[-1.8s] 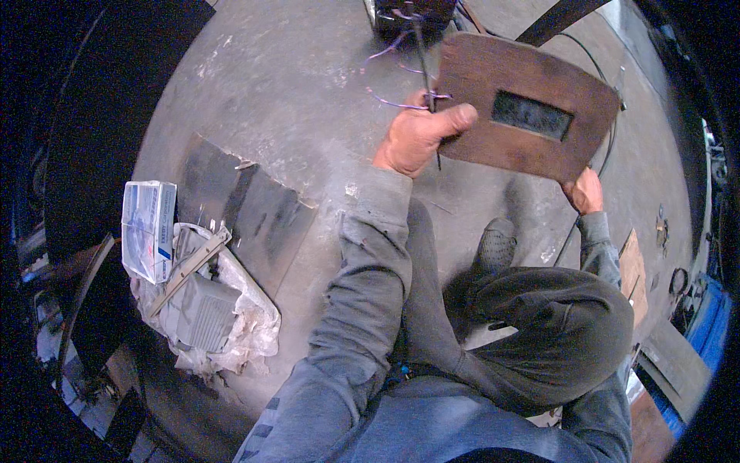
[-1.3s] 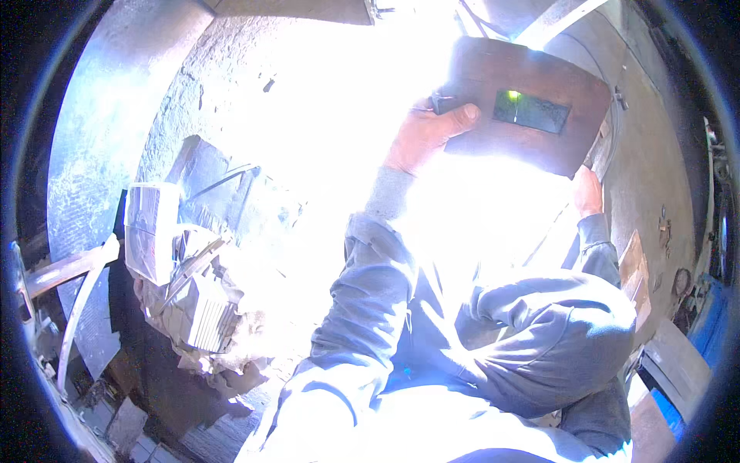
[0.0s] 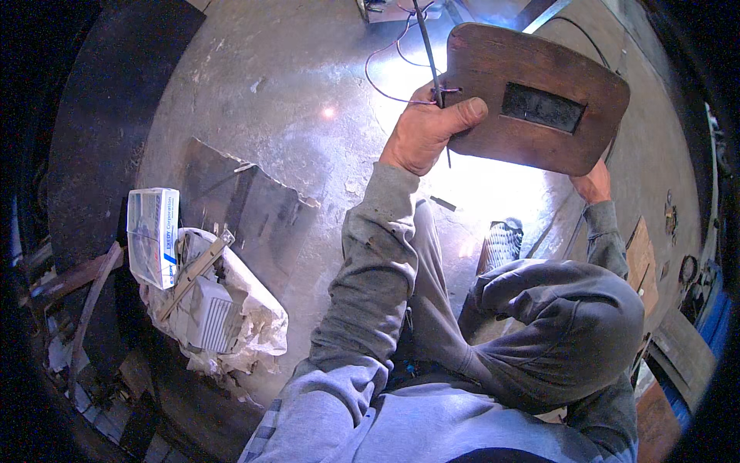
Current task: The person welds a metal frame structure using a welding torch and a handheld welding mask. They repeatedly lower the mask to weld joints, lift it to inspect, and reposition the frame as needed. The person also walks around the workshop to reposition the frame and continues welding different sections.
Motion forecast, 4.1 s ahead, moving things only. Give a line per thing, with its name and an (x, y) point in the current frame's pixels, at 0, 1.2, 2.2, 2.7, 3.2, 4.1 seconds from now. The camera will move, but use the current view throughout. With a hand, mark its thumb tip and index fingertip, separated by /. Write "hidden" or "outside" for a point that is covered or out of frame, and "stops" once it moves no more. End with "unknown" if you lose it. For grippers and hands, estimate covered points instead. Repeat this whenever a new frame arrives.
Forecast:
brown handheld welding mask: (535, 101) (434, 37) (534, 102) (528, 98) (431, 35) (528, 100)
thin welding rod: (434, 72) (351, 76) (431, 67) (425, 64) (348, 74) (419, 68)
left hand: (480, 105)/(476, 84) (398, 61)/(399, 44) (479, 105)/(477, 83) (471, 101)/(465, 79) (390, 61)/(390, 44) (474, 106)/(469, 81)

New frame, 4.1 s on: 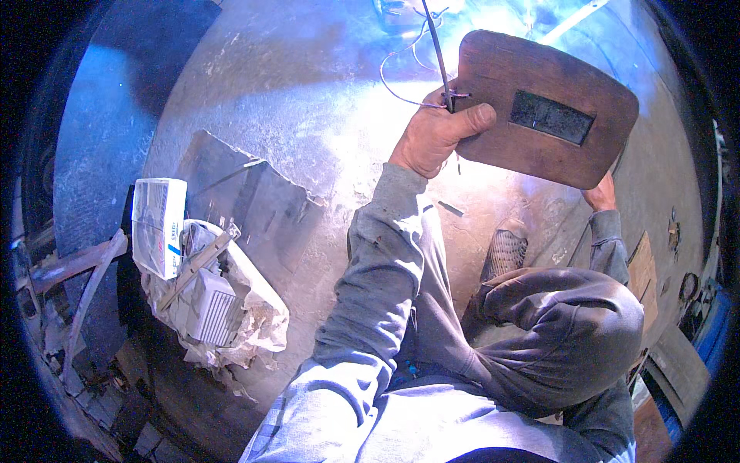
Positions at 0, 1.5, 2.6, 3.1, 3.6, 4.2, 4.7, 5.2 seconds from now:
brown handheld welding mask: (546, 111) (455, 37) (550, 111) (475, 42) (473, 44) (560, 123) (554, 121) (482, 44)
thin welding rod: (443, 72) (370, 74) (445, 71) (384, 71) (381, 74) (452, 74) (444, 75) (392, 75)
left hand: (494, 113)/(490, 88) (414, 66)/(408, 48) (497, 109)/(494, 85) (428, 65)/(436, 52) (426, 68)/(431, 52) (500, 115)/(505, 93) (496, 118)/(500, 95) (442, 76)/(447, 68)

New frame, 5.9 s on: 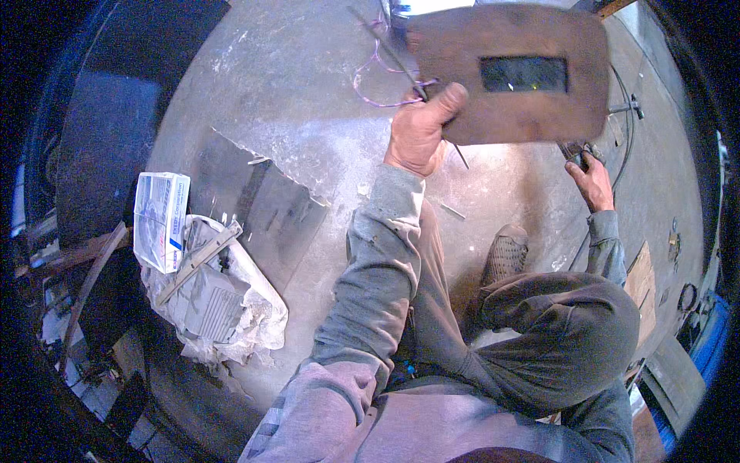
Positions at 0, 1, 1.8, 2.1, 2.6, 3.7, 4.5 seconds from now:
brown handheld welding mask: (512, 74) (557, 121) (549, 107) (469, 48) (552, 108) (550, 122) (529, 85)
thin welding rod: (413, 81) (456, 79) (449, 82) (392, 81) (448, 82) (450, 92) (428, 82)
left hand: (461, 86)/(467, 69) (501, 118)/(503, 94) (485, 106)/(483, 92) (429, 71)/(428, 54) (491, 105)/(494, 85) (493, 117)/(489, 93) (470, 96)/(474, 84)

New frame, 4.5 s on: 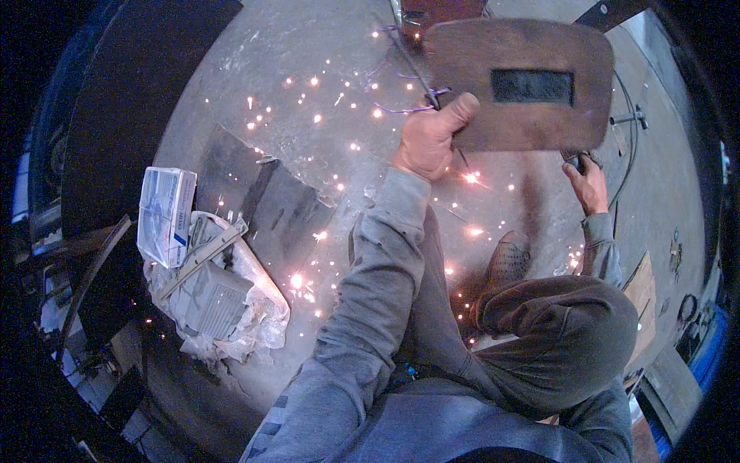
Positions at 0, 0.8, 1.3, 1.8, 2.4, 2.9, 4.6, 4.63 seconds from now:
brown handheld welding mask: (520, 86) (543, 111) (526, 70) (470, 62) (580, 138) (608, 182) (369, 209) (365, 209)
welding torch (electrode holder): (572, 157) (571, 155) (570, 154) (559, 136) hidden hidden (648, 153) (646, 149)
thin welding rod: (423, 86) (454, 92) (429, 86) (389, 90) (464, 98) (465, 103) (328, 229) (325, 230)
left hand: (463, 98)/(467, 86) (497, 123)/(494, 105) (465, 96)/(465, 90) (433, 85)/(437, 74) (505, 133)/(505, 113) (506, 133)/(507, 113) (339, 240)/(333, 231) (338, 243)/(332, 233)
right hand: (567, 165)/(576, 155) (573, 170)/(579, 160) (563, 165)/(570, 158) (561, 162)/(571, 152) (566, 167)/(572, 159) (565, 168)/(571, 161) (652, 219)/(666, 190) (649, 216)/(664, 187)

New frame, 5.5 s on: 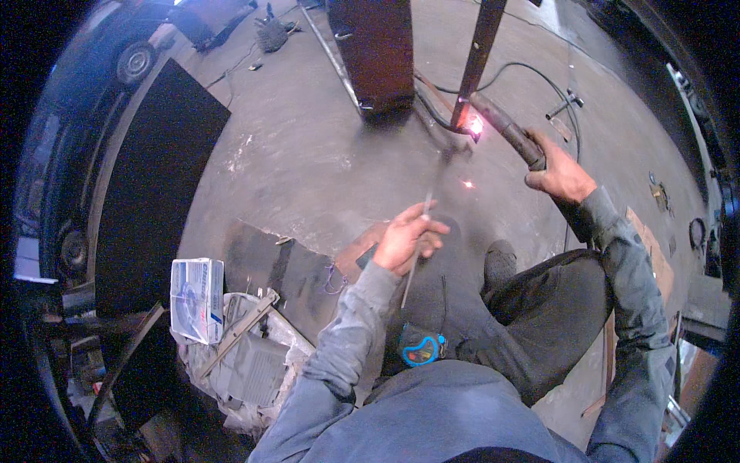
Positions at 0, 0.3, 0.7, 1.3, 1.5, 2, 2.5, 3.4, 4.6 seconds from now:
welding torch (electrode holder): (512, 134) (481, 145) (479, 145) (503, 110) (495, 117) (483, 121) (458, 150) (448, 146) (448, 149)
thin welding rod: (419, 243) (426, 198) (358, 169) (323, 157) (310, 170) (293, 167) (327, 142) (335, 150) (333, 148)
left hand: (427, 216)/(434, 205) (432, 170)/(441, 159) (345, 154)/(348, 146) (330, 177)/(329, 169) (309, 181)/(310, 171) (297, 174)/(287, 159) (325, 138)/(324, 133) (340, 145)/(336, 144) (338, 143)/(340, 142)
right hand: (534, 176)/(528, 129) (512, 181)/(509, 131) (516, 178)/(502, 123) (531, 155)/(530, 93) (528, 160)/(525, 99) (517, 162)/(509, 98) (503, 185)/(484, 118) (492, 185)/(479, 119) (495, 185)/(477, 116)

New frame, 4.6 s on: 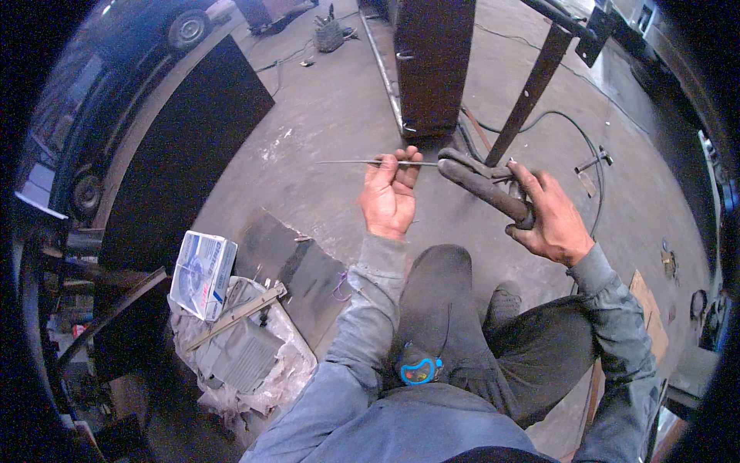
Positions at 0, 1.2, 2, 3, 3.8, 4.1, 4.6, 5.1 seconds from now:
brown handheld welding mask: hidden (380, 273) (379, 265) (405, 281) (414, 338) (444, 325) (582, 152) (564, 8)
welding torch (electrode holder): (487, 188) (641, 200) (689, 238) (640, 228) (700, 309) (721, 262) (719, 205) (694, 105)
thin welding rod: (380, 162) hidden hidden hidden hidden hidden hidden (661, 60)
left hand: (387, 158)/(388, 158) (374, 292)/(345, 287) (365, 267)/(354, 260) (392, 299)/(378, 297) (406, 353)/(376, 347) (443, 344)/(422, 345) (576, 195)/(552, 202) (560, 31)/(548, 37)
right hand: (521, 229)/(519, 164) (623, 248)/(640, 224) (681, 220)/(677, 227) (639, 222)/(631, 225) (696, 317)/(690, 330) (720, 269)/(716, 276) (720, 214)/(719, 225) (697, 108)/(696, 115)

